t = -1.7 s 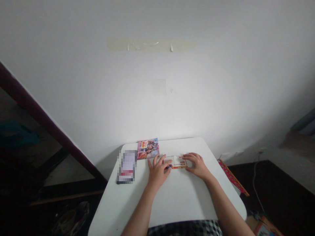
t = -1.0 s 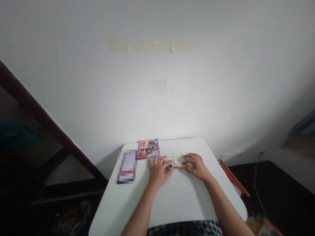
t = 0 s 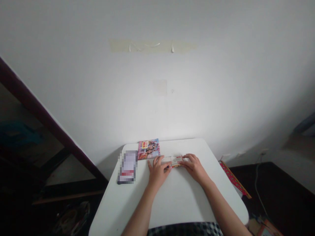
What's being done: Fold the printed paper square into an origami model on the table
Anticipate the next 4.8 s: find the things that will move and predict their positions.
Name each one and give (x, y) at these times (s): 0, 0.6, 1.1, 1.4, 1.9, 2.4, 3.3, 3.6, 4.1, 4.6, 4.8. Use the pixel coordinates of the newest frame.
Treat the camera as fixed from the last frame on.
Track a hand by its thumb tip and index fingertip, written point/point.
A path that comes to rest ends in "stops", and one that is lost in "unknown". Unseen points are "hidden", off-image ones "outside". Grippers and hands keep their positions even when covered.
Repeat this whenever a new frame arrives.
right hand: (183, 166)/(178, 163) (179, 168)/(178, 167) (184, 170)/(180, 166) (183, 166)/(180, 163) (179, 160)/(179, 161) stops

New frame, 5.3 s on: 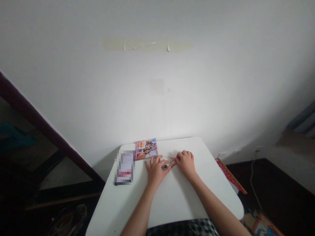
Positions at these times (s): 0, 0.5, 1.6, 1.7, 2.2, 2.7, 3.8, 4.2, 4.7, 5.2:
right hand: (176, 158)/(178, 158) (176, 158)/(178, 158) (179, 158)/(179, 156) (179, 158)/(179, 156) (181, 157)/(180, 157) (182, 155)/(182, 156) (180, 157)/(179, 156) stops

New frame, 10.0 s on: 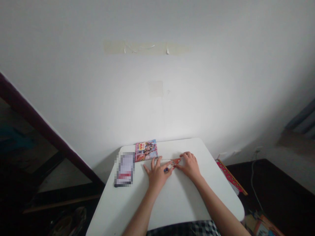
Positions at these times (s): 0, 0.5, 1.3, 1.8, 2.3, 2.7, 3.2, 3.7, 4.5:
right hand: (176, 164)/(180, 157) (179, 161)/(181, 155) (181, 159)/(181, 154) (183, 157)/(182, 154) (181, 158)/(181, 157) (180, 159)/(180, 157) (177, 163)/(178, 157) (177, 161)/(178, 157) (173, 169)/(177, 158)

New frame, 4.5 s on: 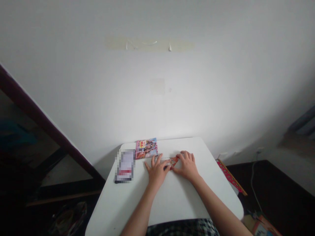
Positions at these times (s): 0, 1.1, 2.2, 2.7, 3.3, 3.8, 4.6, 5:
right hand: (173, 167)/(177, 157) (177, 160)/(178, 157) (173, 168)/(177, 157) (174, 166)/(177, 157) (178, 160)/(178, 156) (183, 154)/(183, 153) (178, 161)/(179, 154) (174, 168)/(177, 157)

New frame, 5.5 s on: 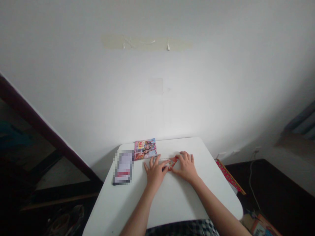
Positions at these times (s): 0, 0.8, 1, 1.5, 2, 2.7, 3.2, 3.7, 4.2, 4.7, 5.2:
left hand: (167, 168)/(169, 161) (167, 167)/(169, 161) (167, 167)/(169, 161) (167, 167)/(169, 160) (168, 168)/(170, 161) (168, 172)/(168, 161) (170, 173)/(168, 162) (169, 173)/(169, 162) (167, 165)/(168, 160) (164, 166)/(164, 154) (166, 167)/(164, 164)
right hand: (172, 168)/(176, 157) (176, 161)/(177, 156) (178, 160)/(178, 156) (181, 155)/(181, 155) (180, 159)/(176, 157) (178, 164)/(174, 159) (176, 166)/(173, 159) (175, 166)/(172, 158) (175, 161)/(174, 159) (178, 158)/(178, 161) (177, 162)/(175, 160)

